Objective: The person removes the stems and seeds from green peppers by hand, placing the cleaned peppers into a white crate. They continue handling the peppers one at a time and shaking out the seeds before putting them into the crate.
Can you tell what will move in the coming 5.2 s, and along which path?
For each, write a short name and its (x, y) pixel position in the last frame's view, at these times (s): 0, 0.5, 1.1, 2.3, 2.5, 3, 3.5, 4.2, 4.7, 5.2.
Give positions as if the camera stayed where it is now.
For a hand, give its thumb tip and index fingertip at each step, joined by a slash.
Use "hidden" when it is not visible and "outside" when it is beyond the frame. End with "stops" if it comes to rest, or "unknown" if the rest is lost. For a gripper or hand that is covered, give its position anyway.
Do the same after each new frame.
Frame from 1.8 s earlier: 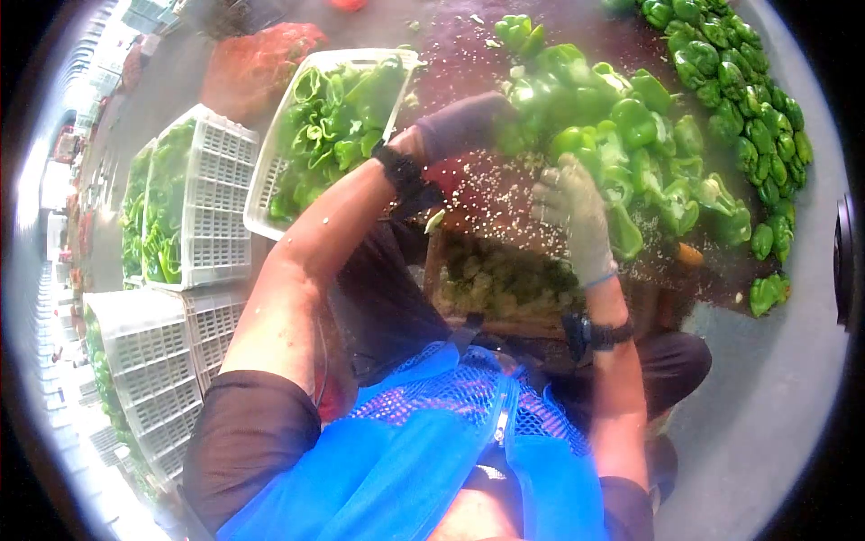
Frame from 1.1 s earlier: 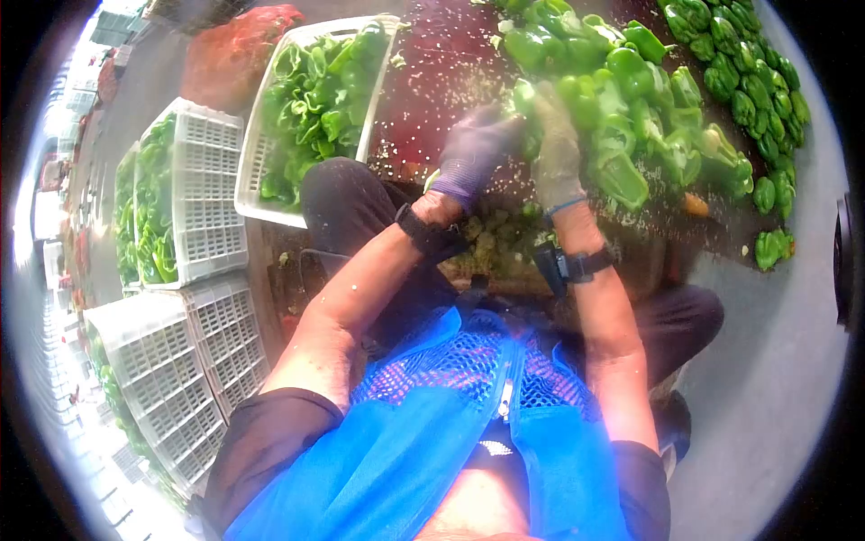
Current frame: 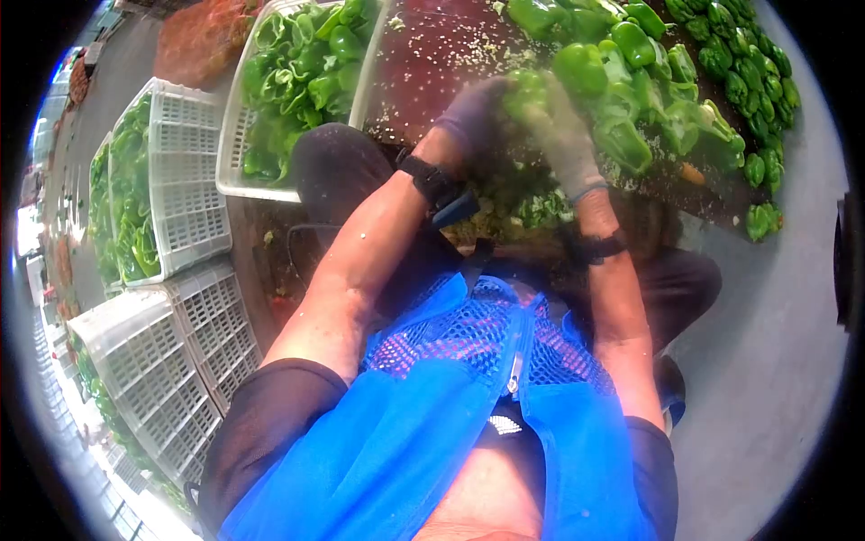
green bell pepper piece: (527, 99) (515, 94) (534, 82) (540, 92) (537, 83) (545, 86) (593, 57) (558, 74) (579, 76) (523, 68)
left hand: (520, 80)/(522, 90) (511, 101)/(509, 103) (529, 98)/(525, 86) (540, 90)/(553, 77) (531, 89)/(545, 66) (537, 97)/(540, 78) (527, 142)/(520, 132) (552, 87)/(557, 57) (558, 112)/(568, 39) (496, 58)/(533, 53)
right hand: (527, 107)/(547, 72) (513, 101)/(504, 69) (536, 83)/(525, 72) (581, 59)/(551, 56) (595, 67)/(560, 51) (584, 72)/(563, 53) (623, 50)/(613, 25) (577, 72)/(569, 45) (591, 102)/(600, 38) (655, 73)/(641, 42)

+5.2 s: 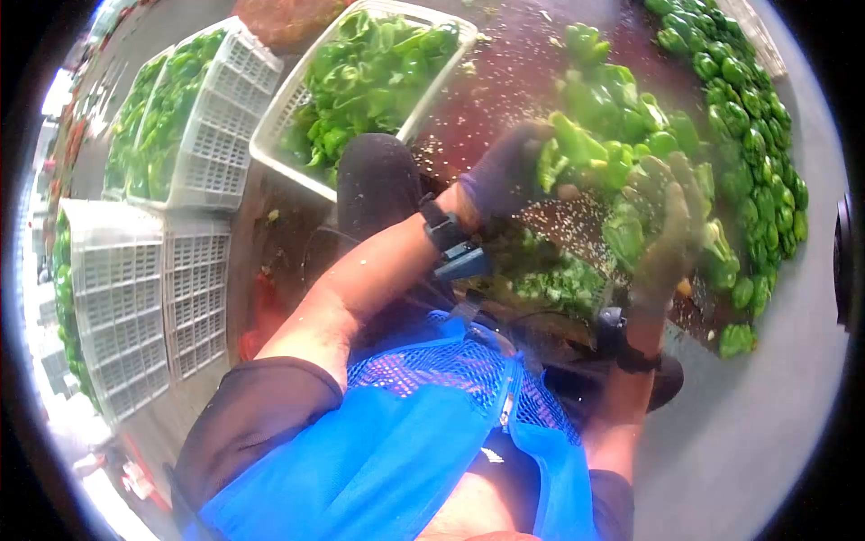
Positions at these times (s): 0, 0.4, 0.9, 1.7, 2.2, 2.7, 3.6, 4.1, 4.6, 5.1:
green bell pepper piece: (568, 151) (549, 177) (326, 54) hidden hidden hidden hidden hidden hidden hidden
long green bell pepper piece: (623, 235) (623, 235) (623, 235) (635, 247) (619, 243) (666, 214) (662, 210) (635, 228) (595, 206) (554, 250)
left hand: (549, 136)/(579, 142) (541, 163)/(554, 162) (330, 52)/(324, 51) (632, 230)/(614, 211) (616, 221)/(616, 210) (629, 201)/(649, 167) (630, 159)/(633, 160) (621, 204)/(633, 157) (592, 199)/(601, 188) (577, 226)/(598, 213)
right hand: (674, 188)/(671, 159) (613, 184)/(602, 157) (599, 230)/(589, 212) (652, 272)/(663, 264) (629, 249)/(622, 232) (667, 245)/(675, 222) (657, 225)/(665, 215) (634, 245)/(627, 236) (647, 271)/(655, 240) (593, 263)/(596, 237)

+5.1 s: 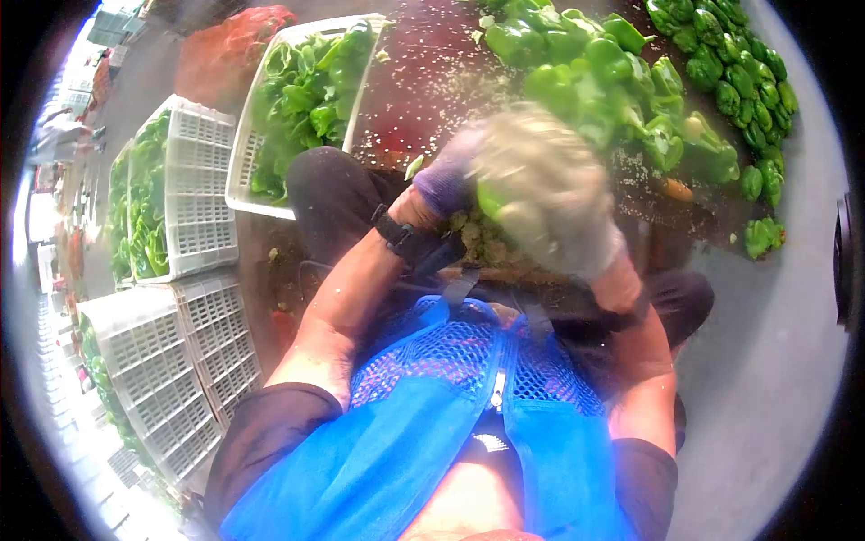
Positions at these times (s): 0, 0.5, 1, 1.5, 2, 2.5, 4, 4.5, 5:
long green bell pepper piece: (492, 193) (269, 139) (270, 86) hidden hidden hidden hidden hidden hidden
lobed green bell pepper piece: outside outside outside outside outside (474, 3) (483, 92) stops
green bell pepper half: hidden (595, 128) (595, 128) (595, 128) (595, 128) (595, 128) hidden hidden (601, 153)
left hand: (511, 161)/(530, 140) (264, 125)/(286, 116) (249, 91)/(250, 92) (335, 24)/(333, 15) outside (473, 6)/(462, 1) (536, 157)/(535, 131) (542, 143)/(542, 134) (585, 134)/(593, 128)
right hand: (518, 190)/(513, 161) (586, 188)/(571, 184) (534, 163)/(523, 166) (525, 159)/(516, 155) (503, 99)/(496, 91) (508, 58)/(517, 59) (548, 145)/(549, 138) (553, 149)/(549, 141) (619, 160)/(605, 147)

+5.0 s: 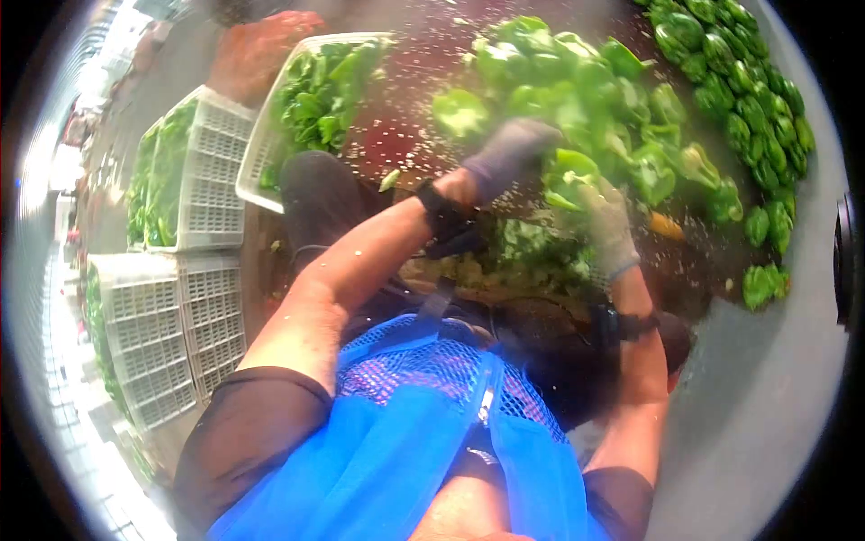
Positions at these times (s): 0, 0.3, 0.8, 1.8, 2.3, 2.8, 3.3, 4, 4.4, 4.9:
lobed green bell pepper piece: (459, 114) (459, 114) (459, 114) (459, 114) (459, 114) (459, 114) (449, 110) (457, 103) (519, 139) (564, 199)
green bell pepper half: (570, 179) (600, 169) (594, 176) (703, 183) (484, 149) hidden hidden hidden hidden hidden
left hand: (552, 157)/(561, 152) (537, 154)/(547, 136) (584, 191)/(588, 175) (565, 181)/(567, 137) (456, 149)/(465, 143) (439, 114)/(428, 103) (472, 124)/(471, 115) (473, 131)/(467, 119) (516, 138)/(525, 133) (546, 177)/(578, 184)
right hand: (584, 186)/(574, 172) (609, 184)/(598, 166) (597, 190)/(599, 174) (605, 181)/(612, 143) (492, 190)/(494, 143) (541, 177)/(533, 159) (557, 188)/(546, 172) (585, 187)/(574, 170) (594, 172)/(564, 161) (618, 195)/(570, 188)

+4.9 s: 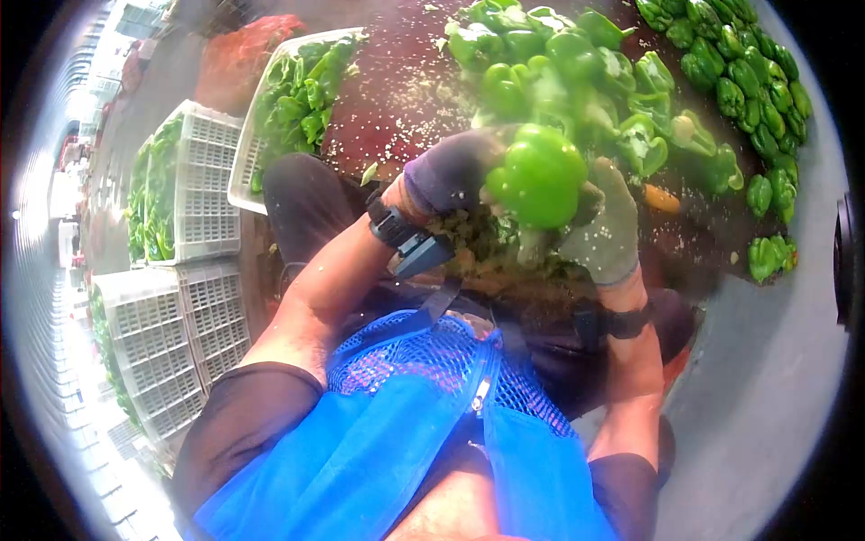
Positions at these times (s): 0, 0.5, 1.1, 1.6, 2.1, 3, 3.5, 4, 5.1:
lobed green bell pepper piece: (538, 176) (538, 201) (546, 171) (575, 151) (573, 138) (592, 171) (603, 141) (492, 109) hidden
round green bell pepper piece: (506, 91) (506, 91) (506, 91) (506, 91) (506, 91) (506, 91) (506, 91) hidden (531, 84)
left hand: (512, 153)/(551, 158) (494, 174)/(534, 166) (509, 156)/(532, 134) (483, 157)/(473, 141) (560, 121)/(581, 121) (504, 126)/(510, 99) (554, 164)/(547, 112) (475, 137)/(470, 87) (521, 91)/(492, 81)
right hand: (599, 167)/(547, 164) (596, 212)/(544, 195) (597, 184)/(541, 165) (597, 166)/(572, 140) (583, 156)/(587, 134) (638, 164)/(599, 133) (601, 170)/(611, 145) (545, 125)/(519, 112) (525, 134)/(519, 137)

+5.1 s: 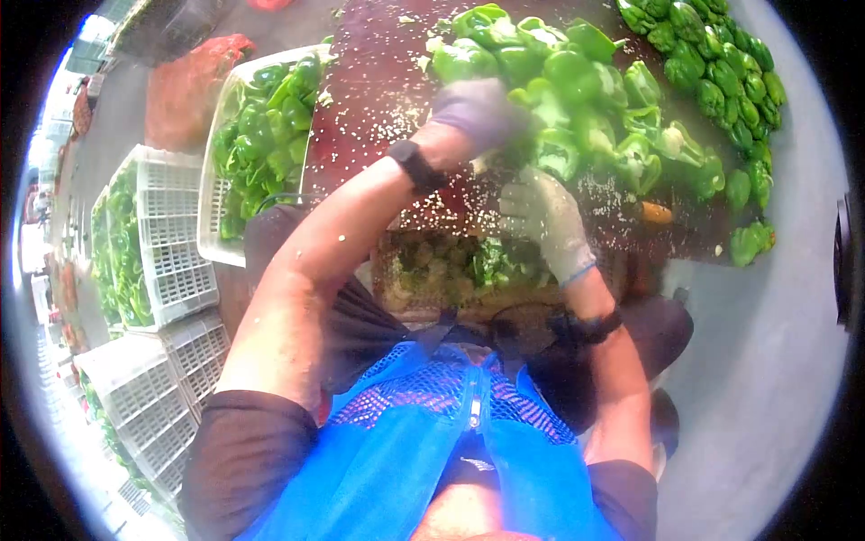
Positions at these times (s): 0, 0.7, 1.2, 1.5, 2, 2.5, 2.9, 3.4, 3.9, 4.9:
round green bell pepper piece: (531, 111) (484, 104) (487, 200) (518, 223) (516, 207) (505, 183) (501, 180) (508, 191) (518, 188) (543, 129)
left hand: (530, 125)/(492, 110) (478, 125)/(472, 72) (475, 217)/(469, 193) (512, 221)/(513, 173) (507, 194)/(502, 184) (503, 195)/(488, 175) (485, 189)/(487, 156) (481, 183)/(493, 145) (447, 144)/(446, 111) (461, 156)/(473, 127)
right hand: (536, 174)/(523, 170) (508, 118)/(510, 93) (509, 197)/(495, 178) (524, 193)/(514, 186) (513, 198)/(518, 178) (508, 195)/(513, 183) (510, 181)/(507, 179) (517, 183)/(508, 183) (517, 189)/(520, 169) (555, 175)/(581, 129)

